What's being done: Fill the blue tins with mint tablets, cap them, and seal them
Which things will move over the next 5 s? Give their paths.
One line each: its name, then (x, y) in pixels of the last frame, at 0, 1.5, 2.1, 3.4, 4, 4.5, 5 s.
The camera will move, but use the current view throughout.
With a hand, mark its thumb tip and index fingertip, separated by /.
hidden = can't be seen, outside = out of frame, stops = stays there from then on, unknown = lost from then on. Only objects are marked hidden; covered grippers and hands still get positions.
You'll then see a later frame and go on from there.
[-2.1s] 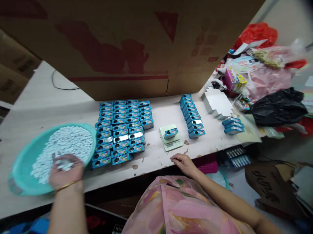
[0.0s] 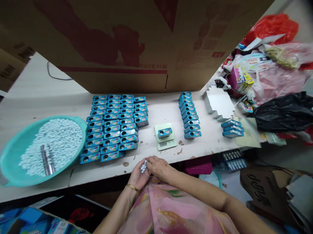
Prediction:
blue mint tin: (165, 132) (155, 130) (142, 125) stops
blue mint tin: (193, 135) (193, 135) (191, 133) (174, 127) stops
handful of white mint tablets: (144, 167) (142, 153) hidden (152, 147) (161, 140) (164, 132) (160, 135)
left hand: (147, 160)/(149, 158) (142, 146)/(143, 147) (154, 136)/(154, 136) (151, 143)/(153, 140) (161, 136)/(163, 133) (165, 127)/(165, 125) (161, 130)/(162, 128)
right hand: (150, 169)/(147, 166) (158, 132)/(156, 126) (191, 133)/(189, 131) (187, 128)/(185, 124) (164, 140)/(160, 135) (173, 127)/(169, 126) (174, 126)/(169, 125)

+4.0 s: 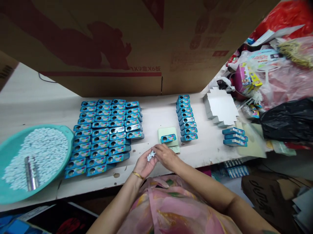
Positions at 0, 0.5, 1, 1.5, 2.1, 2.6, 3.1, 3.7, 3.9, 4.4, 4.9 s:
handful of white mint tablets: (151, 155) (155, 146) (151, 149) (145, 165) (152, 150) (148, 152) (132, 171) (135, 174) (138, 169) (144, 168) (150, 160)
left hand: (152, 150)/(154, 148) (156, 140)/(157, 138) (152, 144)/(154, 140) (147, 158)/(149, 156) (153, 144)/(156, 141) (150, 146)/(153, 142) (133, 165)/(134, 164) (136, 168)/(137, 166) (139, 164)/(141, 162) (147, 161)/(152, 159) (150, 156)/(152, 154)
right hand: (155, 157)/(150, 150) (166, 140)/(162, 139) (167, 139)/(161, 137) (148, 165)/(147, 162) (159, 147)/(155, 147) (164, 142)/(160, 141) (153, 157)/(149, 155) (162, 151)/(157, 151) (167, 140)/(164, 138) (148, 177)/(146, 174) (156, 158)/(153, 158)

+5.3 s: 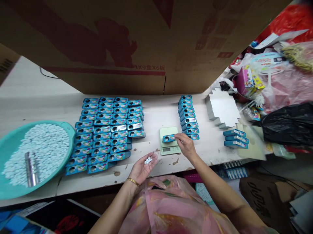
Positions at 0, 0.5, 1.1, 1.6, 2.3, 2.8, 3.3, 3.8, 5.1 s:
blue mint tin: (170, 138) (170, 138) (170, 138) (137, 140) stops
blue mint tin: (192, 136) (192, 136) (192, 136) (192, 136) (188, 141) (169, 138) stops
handful of white mint tablets: (148, 160) (151, 170) (155, 163) (135, 169) (139, 152) (146, 163) (147, 172) (151, 156) hidden
left hand: (149, 156)/(152, 154) (155, 167)/(158, 160) (154, 162)/(156, 158) (137, 165)/(138, 160) (141, 148)/(141, 145) (146, 158)/(150, 156) (149, 163)/(152, 163) (153, 152)/(157, 150) (155, 154)/(156, 150)
right hand: (177, 139)/(173, 137) (155, 170)/(154, 166) (167, 152)/(164, 145) (143, 143)/(141, 136) (191, 143)/(188, 141) (159, 155)/(155, 151) (151, 174)/(148, 170) (164, 144)/(161, 143) (169, 146)/(166, 140)

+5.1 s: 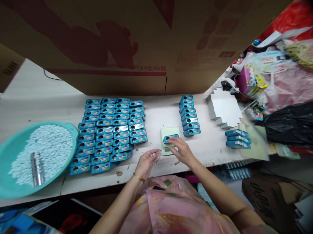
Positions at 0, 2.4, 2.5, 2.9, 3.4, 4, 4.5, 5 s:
blue mint tin: (192, 132) (192, 132) (192, 132) (192, 132) (192, 132) (192, 132) (192, 132) (178, 138)
handful of white mint tablets: hidden hidden (62, 169) (145, 169) (154, 159) (128, 183) (130, 180) (144, 166)
right hand: (171, 147)/(168, 141) (162, 163)/(158, 159) (152, 170)/(147, 166) (149, 173)/(147, 169) (172, 141)/(169, 138) (173, 143)/(170, 136) (163, 140)/(162, 135) (181, 139)/(180, 140)

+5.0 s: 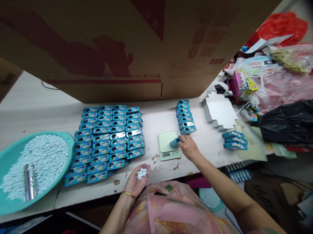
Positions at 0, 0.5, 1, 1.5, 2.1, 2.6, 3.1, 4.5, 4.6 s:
blue mint tin: (176, 142) (170, 144) (170, 144) (170, 144) (170, 144) (170, 144) (168, 145) (161, 141) (160, 133)
handful of white mint tablets: (142, 173) (147, 175) (148, 174) (154, 169) (151, 166) (134, 184) (125, 193) (145, 160) (143, 162)
left hand: (143, 166)/(144, 165) (149, 166)/(152, 162) (152, 167)/(153, 164) (156, 162)/(158, 160) (154, 159)/(157, 157) (137, 175)/(137, 177) (127, 182)/(128, 185) (146, 152)/(149, 153) (144, 153)/(147, 155)
right hand: (179, 144)/(178, 144) (152, 177)/(147, 170) (155, 177)/(151, 171) (160, 170)/(156, 167) (169, 146)/(166, 145) (178, 146)/(177, 136) (172, 149)/(167, 139) (163, 144)/(161, 137) (161, 135)/(159, 128)

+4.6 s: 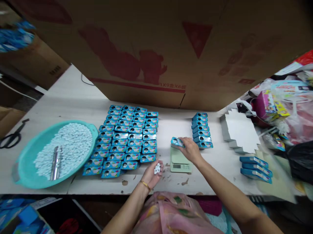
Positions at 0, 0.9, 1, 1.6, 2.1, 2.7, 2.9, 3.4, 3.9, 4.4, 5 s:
blue mint tin: (178, 142) (165, 116) stops
blue mint tin: (205, 145) (202, 145) (201, 149) (182, 154) stops
handful of white mint tablets: (157, 168) (150, 178) (150, 181) (156, 187) (156, 191) (169, 167) (167, 166) (150, 180) (154, 181) (160, 188) (158, 188)
left hand: (159, 160)/(161, 162) (152, 170)/(153, 172) (151, 170)/(153, 173) (156, 178)/(160, 175) (160, 187)/(163, 179) (172, 164)/(175, 158) (170, 162)/(172, 157) (152, 175)/(154, 169) (157, 175)/(160, 169) (164, 184)/(168, 174) (163, 184)/(167, 175)
right hand: (178, 145)/(178, 138) (207, 149)/(205, 148) (206, 150)/(203, 149) (170, 175)/(166, 170) (161, 191)/(158, 186) (183, 158)/(180, 156) (182, 155)/(179, 153) (200, 154)/(198, 152) (185, 154)/(181, 153) (167, 187)/(164, 181) (182, 157)/(181, 154)

